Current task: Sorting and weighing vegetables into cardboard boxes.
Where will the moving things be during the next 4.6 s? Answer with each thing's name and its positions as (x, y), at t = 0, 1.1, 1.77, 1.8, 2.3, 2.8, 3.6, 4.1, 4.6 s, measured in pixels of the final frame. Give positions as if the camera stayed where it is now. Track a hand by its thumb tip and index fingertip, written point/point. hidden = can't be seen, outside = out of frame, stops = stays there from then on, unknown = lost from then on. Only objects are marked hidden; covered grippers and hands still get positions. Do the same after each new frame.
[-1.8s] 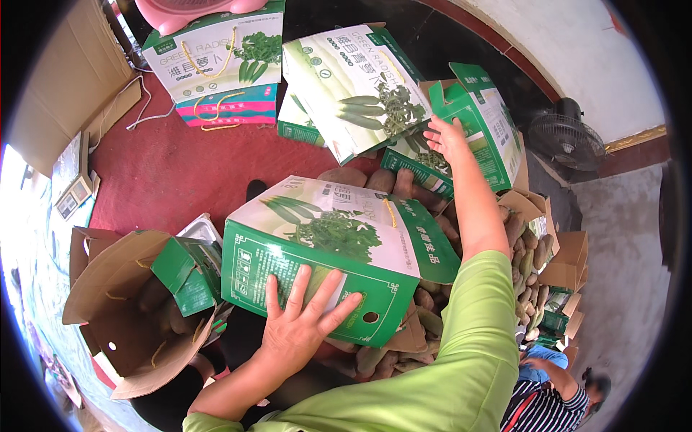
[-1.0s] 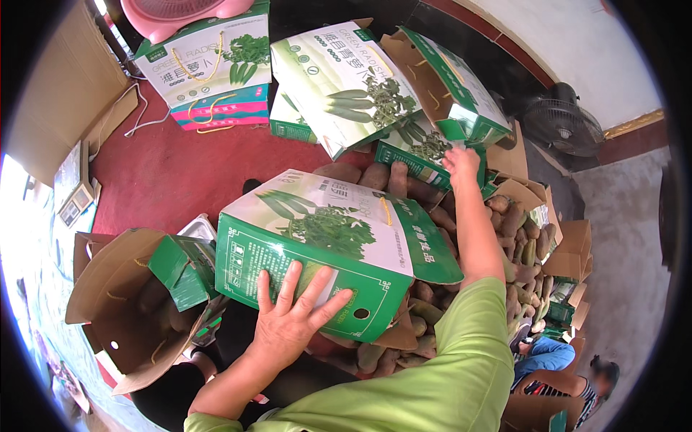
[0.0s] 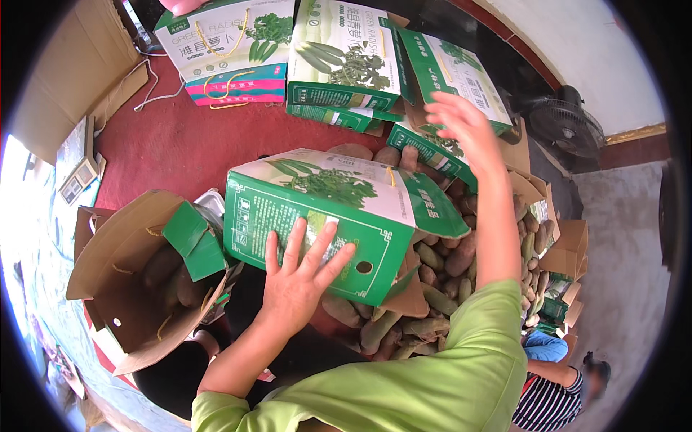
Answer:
green and white radish carton: (335, 221) outside (361, 48) (358, 37) (366, 26) (321, 26) (339, 63) (352, 91) (352, 91)
left hand: (314, 278)/(346, 248) (265, 347)/(261, 321) (155, 340)/(129, 323) (153, 338)/(128, 322) (130, 338)/(110, 321) (131, 331)/(112, 314) (96, 342)/(85, 332) stops
right hand: (438, 112)/(431, 98) (428, 299)/(427, 278) (375, 90)/(385, 90) (372, 87)/(385, 87) (424, 77)/(441, 84) (403, 53)/(399, 54) (369, 274)/(372, 264) (381, 311)/(377, 297) (399, 275)/(397, 265)

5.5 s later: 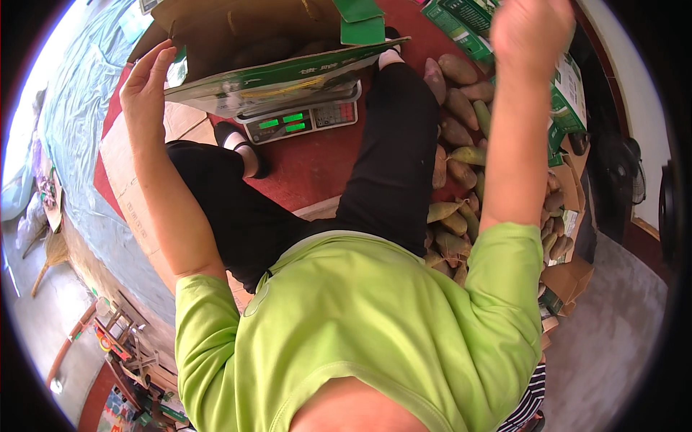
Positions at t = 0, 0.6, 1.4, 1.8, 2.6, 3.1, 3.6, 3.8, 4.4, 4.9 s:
open green carton of vegetables: (276, 54) (276, 54) (276, 54) (276, 54) (274, 36) (265, 45) (255, 52) (219, 53) (117, 201) (188, 276)
long green radish: (384, 111) (270, 31) stops
left hand: (170, 49)/(170, 41) (169, 52)/(173, 44) (121, 64)/(129, 55) (144, 54)/(138, 40) (154, 52)/(165, 58) (164, 56)/(183, 67) (137, 71)/(166, 72) (105, 111)/(132, 101) (97, 273)/(110, 261) (150, 304)/(163, 300)

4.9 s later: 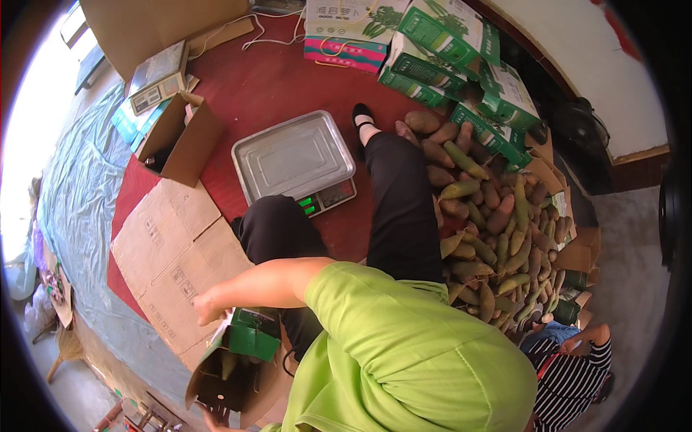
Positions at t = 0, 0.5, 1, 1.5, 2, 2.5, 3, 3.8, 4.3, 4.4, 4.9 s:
green and white radish carton: (446, 29) (446, 29) (446, 29) (446, 29) (443, 24) (463, 53) (452, 40) (265, 146) (282, 129) (285, 130) (295, 131)
open green carton of vegetables: (236, 369) (221, 356) hidden hidden hidden hidden hidden hidden hidden hidden hidden
left hand: (195, 406)/(207, 401) (124, 347)/(122, 340) (302, 140)/(305, 125) (318, 175)/(314, 159) (316, 176)/(312, 157) (309, 169)/(305, 150) (288, 162)/(279, 143) (245, 163)/(222, 122) (239, 173)/(240, 168) (238, 173)/(240, 168) (247, 170)/(248, 165)
right hand: (203, 324)/(216, 323) (222, 142)/(215, 142) (416, 115)/(414, 116) (435, 76)/(437, 74) (442, 51)/(443, 54) (477, 83)/(481, 89) (480, 73)/(485, 63) (348, 122)/(342, 117) (406, 124)/(401, 119) (423, 136)/(419, 131) (444, 216)/(452, 209)

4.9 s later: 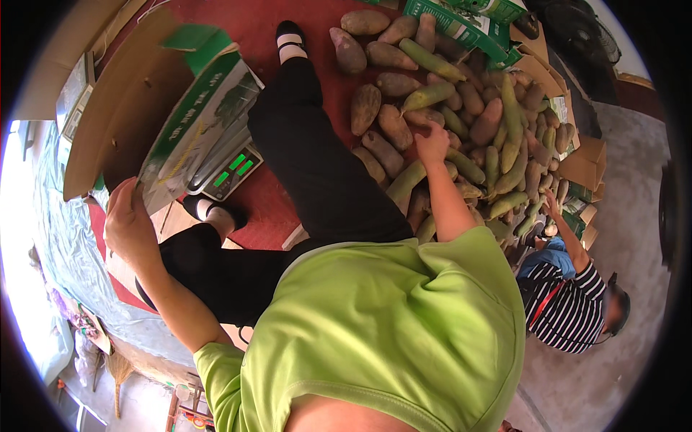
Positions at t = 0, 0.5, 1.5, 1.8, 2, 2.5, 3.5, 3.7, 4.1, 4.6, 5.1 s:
green and white radish carton: (162, 119) (163, 121) (153, 154) (155, 139) (153, 142) (172, 120) (170, 117) (167, 120) (156, 135) (138, 148) (154, 135)
thick green radish: (405, 186) (415, 176) (120, 94) hidden hidden hidden hidden hidden hidden hidden hidden
yellowish green radish: hidden hidden hidden hidden (503, 158) (503, 158) (474, 132) (472, 122) (375, 26) (119, 174) (160, 129)
left hand: (133, 190)/(134, 182) (155, 183)/(152, 171) (157, 197)/(156, 188) (157, 199)/(154, 187) (148, 200)/(147, 189) (144, 194)/(142, 184) (142, 190)/(140, 180) (146, 191)/(144, 181) (153, 190)/(150, 182) (153, 191)/(152, 184) (147, 194)/(145, 186)
right hand: (418, 134)/(428, 124) (411, 170)/(426, 175) (141, 120)/(114, 78) (168, 115)/(153, 107) (175, 120)/(161, 102) (393, 110)/(393, 98) (478, 135)/(485, 137) (485, 120)/(491, 121) (449, 30)/(442, 18) (154, 110)/(167, 96) (202, 70)/(199, 67)

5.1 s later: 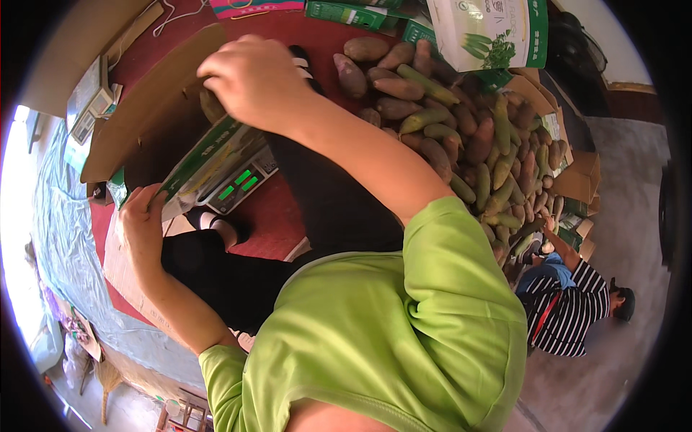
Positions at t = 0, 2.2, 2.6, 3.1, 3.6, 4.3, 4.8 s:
green and white radish carton: (173, 135) (184, 123) (187, 120) (180, 123) (183, 118) (188, 122) (191, 126)
green and white radish carton: (489, 32) (476, 6) (471, 2) outside outside hidden hidden
left hand: (159, 193)/(157, 185) (148, 206)/(147, 200) (150, 200)/(149, 193) (153, 199)/(152, 192) (151, 194)/(152, 188) (147, 197)/(147, 187) (146, 197)/(145, 189)
right hand: (223, 81)/(220, 77) (485, 51)/(496, 56) (483, 39)/(489, 43) outside outside (393, 32)/(393, 29) (459, 176)/(460, 172)

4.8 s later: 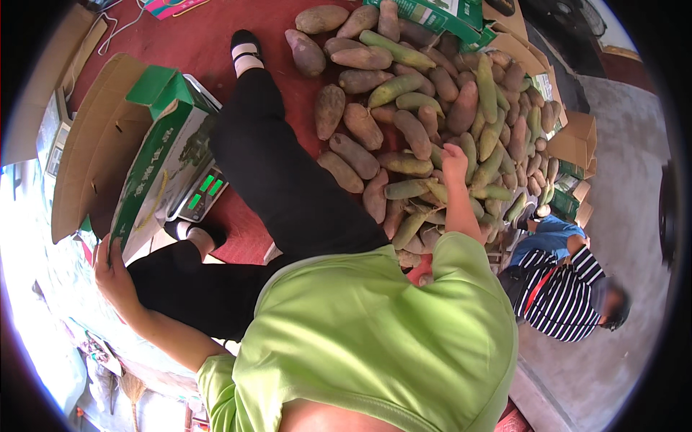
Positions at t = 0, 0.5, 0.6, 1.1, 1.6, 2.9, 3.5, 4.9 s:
green and white radish carton: (135, 157) (129, 161) (123, 163) (123, 181) (115, 194) (128, 163) (124, 178) (130, 173)
small green radish: (438, 191) (450, 196) (448, 193) (418, 102) (56, 180) hidden hidden hidden
short dark green radish: (407, 189) (407, 189) (407, 189) (407, 189) hidden (412, 188) (389, 126) hidden
right hand: (442, 148)/(442, 143) (433, 191)/(436, 174) (431, 187)/(433, 172) (428, 97)/(435, 76) (68, 190)/(56, 160) (403, 196)/(394, 179) (386, 129)/(400, 106) (389, 147)/(390, 140)

